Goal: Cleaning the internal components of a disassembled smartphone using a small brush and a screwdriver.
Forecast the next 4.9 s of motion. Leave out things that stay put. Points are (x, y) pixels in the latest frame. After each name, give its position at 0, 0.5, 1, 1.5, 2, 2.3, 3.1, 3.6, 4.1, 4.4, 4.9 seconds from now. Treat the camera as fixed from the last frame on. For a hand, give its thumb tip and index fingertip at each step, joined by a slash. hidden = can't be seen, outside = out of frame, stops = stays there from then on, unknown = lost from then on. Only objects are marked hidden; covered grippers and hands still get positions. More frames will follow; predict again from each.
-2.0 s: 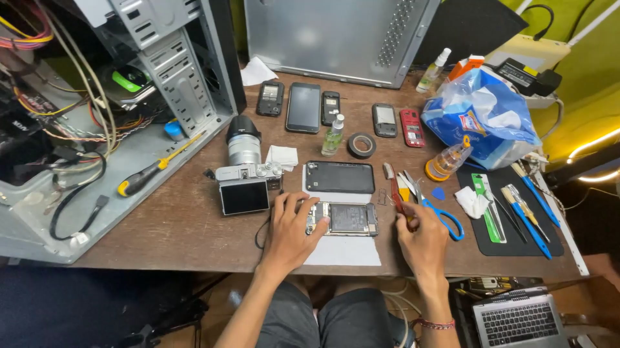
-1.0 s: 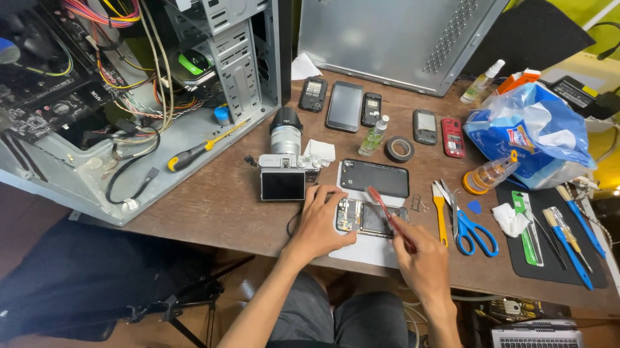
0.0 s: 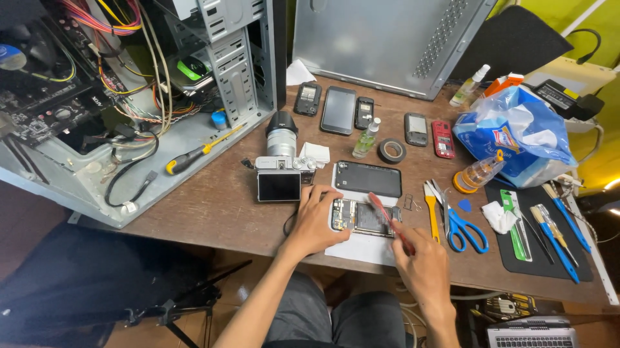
red toothbrush: (388, 219) (399, 224) (386, 238) (390, 247) (371, 233) (374, 241) (373, 249) (381, 250) (403, 254) (383, 245) (399, 247)
right hand: (398, 242)/(391, 224) (407, 244)/(400, 225) (394, 255)/(385, 237) (399, 265)/(392, 249) (378, 252)/(374, 235) (381, 260)/(377, 244) (383, 269)/(376, 251) (388, 267)/(383, 252) (411, 272)/(404, 255) (393, 265)/(387, 251) (405, 264)/(399, 249)

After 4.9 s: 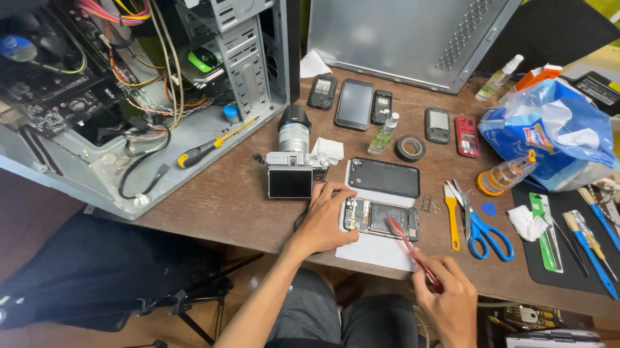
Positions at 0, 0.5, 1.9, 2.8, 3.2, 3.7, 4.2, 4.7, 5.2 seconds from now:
red toothbrush: (413, 251) (381, 249) (388, 230) (378, 223) (424, 235) (408, 230) (418, 231) (426, 237) (430, 238)
right hand: (418, 269)/(413, 253) (391, 267)/(384, 250) (392, 247)/(389, 231) (383, 242)/(380, 224) (430, 252)/(423, 237) (413, 248)/(408, 231) (424, 248)/(420, 232) (433, 256)/(426, 240) (437, 258)/(431, 240)

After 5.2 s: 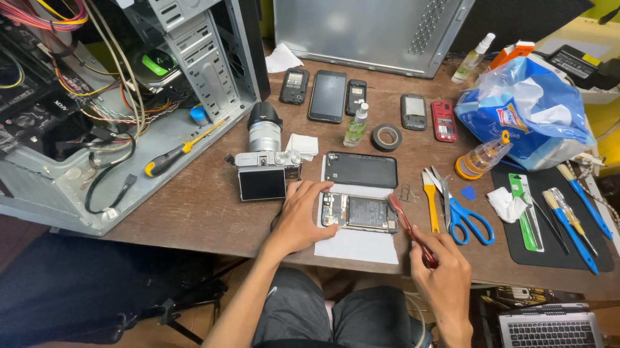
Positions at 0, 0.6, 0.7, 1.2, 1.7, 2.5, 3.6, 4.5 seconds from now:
red toothbrush: (410, 228) (412, 231) (414, 236) (414, 227) (418, 238) (423, 238) (410, 236) (420, 231)
right hand: (418, 248)/(411, 230) (420, 249)/(413, 232) (420, 253)/(414, 235) (420, 247)/(415, 229) (429, 258)/(422, 239) (432, 257)/(425, 238) (420, 252)/(412, 237) (427, 249)/(422, 232)

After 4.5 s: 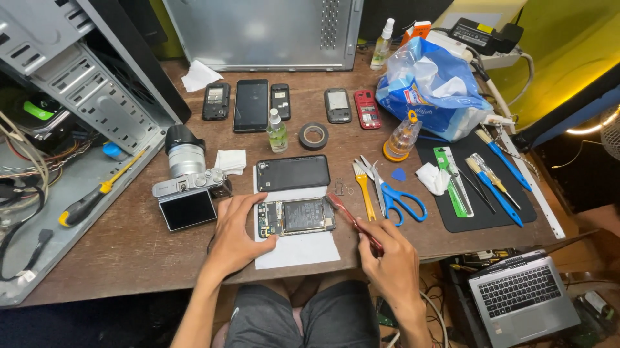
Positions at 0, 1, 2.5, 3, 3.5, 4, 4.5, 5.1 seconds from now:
red toothbrush: (354, 221) (335, 221) (336, 219) (338, 214) (324, 222) (308, 225) (329, 216) (336, 210)
right hand: (363, 237)/(357, 221) (347, 237)/(339, 222) (347, 233)/(338, 219) (351, 228)/(344, 218) (335, 237)/(327, 227) (320, 240)/(311, 228) (340, 232)/(332, 220) (349, 226)/(342, 214)

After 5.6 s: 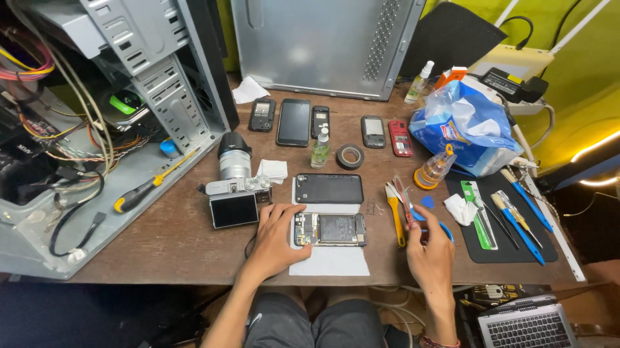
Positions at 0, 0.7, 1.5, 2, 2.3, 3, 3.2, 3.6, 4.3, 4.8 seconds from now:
red toothbrush: (406, 208) (408, 182) (389, 168) (386, 163) (385, 166) (399, 172) stops
orange screwdriver bit set: (429, 174) (429, 174) (429, 174) (429, 174) (429, 174) (429, 174) (429, 174) (429, 176) (391, 194) (356, 194)
clear plastic cover with orange loop: (441, 162) (441, 162) (441, 162) (441, 162) (441, 162) (441, 162) (441, 162) (437, 162) (394, 165) (355, 167)
left hand: (309, 246)/(305, 208) (309, 245)/(306, 208) (310, 246)/(306, 208) (310, 245)/(307, 207) (309, 245)/(307, 207) (391, 239)/(399, 197) (410, 213)/(417, 184) (409, 213)/(412, 184) (411, 180)/(405, 155) (369, 174)/(374, 158)
right hand: (417, 227)/(412, 207) (416, 194)/(418, 191) (401, 174)/(394, 169) (391, 171)/(391, 167) (386, 175)/(386, 170) (433, 188)/(433, 187) (441, 174)/(451, 167) (424, 174)/(444, 158) (382, 193)/(397, 157) (343, 207)/(342, 192)

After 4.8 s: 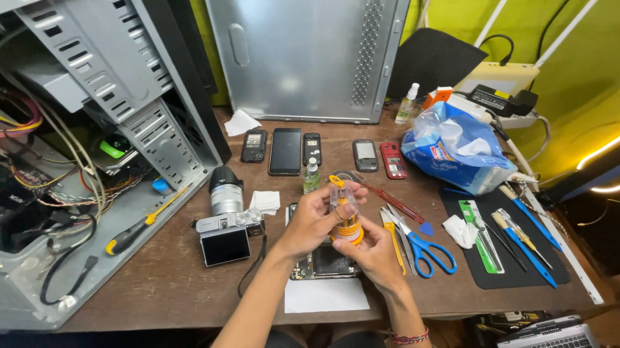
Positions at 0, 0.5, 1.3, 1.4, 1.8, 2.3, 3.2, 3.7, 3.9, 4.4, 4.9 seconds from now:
orange screwdriver bit set: (347, 226) (350, 218) (367, 215) (375, 214) (400, 219) (415, 222) (394, 223) (369, 233) (364, 229) (360, 224) (365, 219)
clear plastic cover with orange loop: (342, 199) (337, 192) (310, 182) (315, 184) (344, 200) (366, 191) (374, 187) stops
left hand: (355, 208)/(361, 190) (361, 194)/(349, 188) (293, 164)/(315, 174) (301, 169)/(316, 177) (334, 187)/(323, 182) (369, 199)/(362, 167) (372, 204)/(377, 198) (372, 251)/(366, 222) (369, 249)/(357, 218) (370, 243)/(351, 224) (371, 235)/(364, 214)
right hand: (333, 241)/(333, 225) (337, 228)/(344, 205) (353, 229)/(352, 216) (359, 231)/(358, 217) (384, 232)/(384, 218) (400, 235)/(399, 219) (381, 237)/(378, 224) (361, 247)/(362, 237) (357, 245)/(356, 234) (367, 244)/(360, 231) (364, 238)/(365, 229)

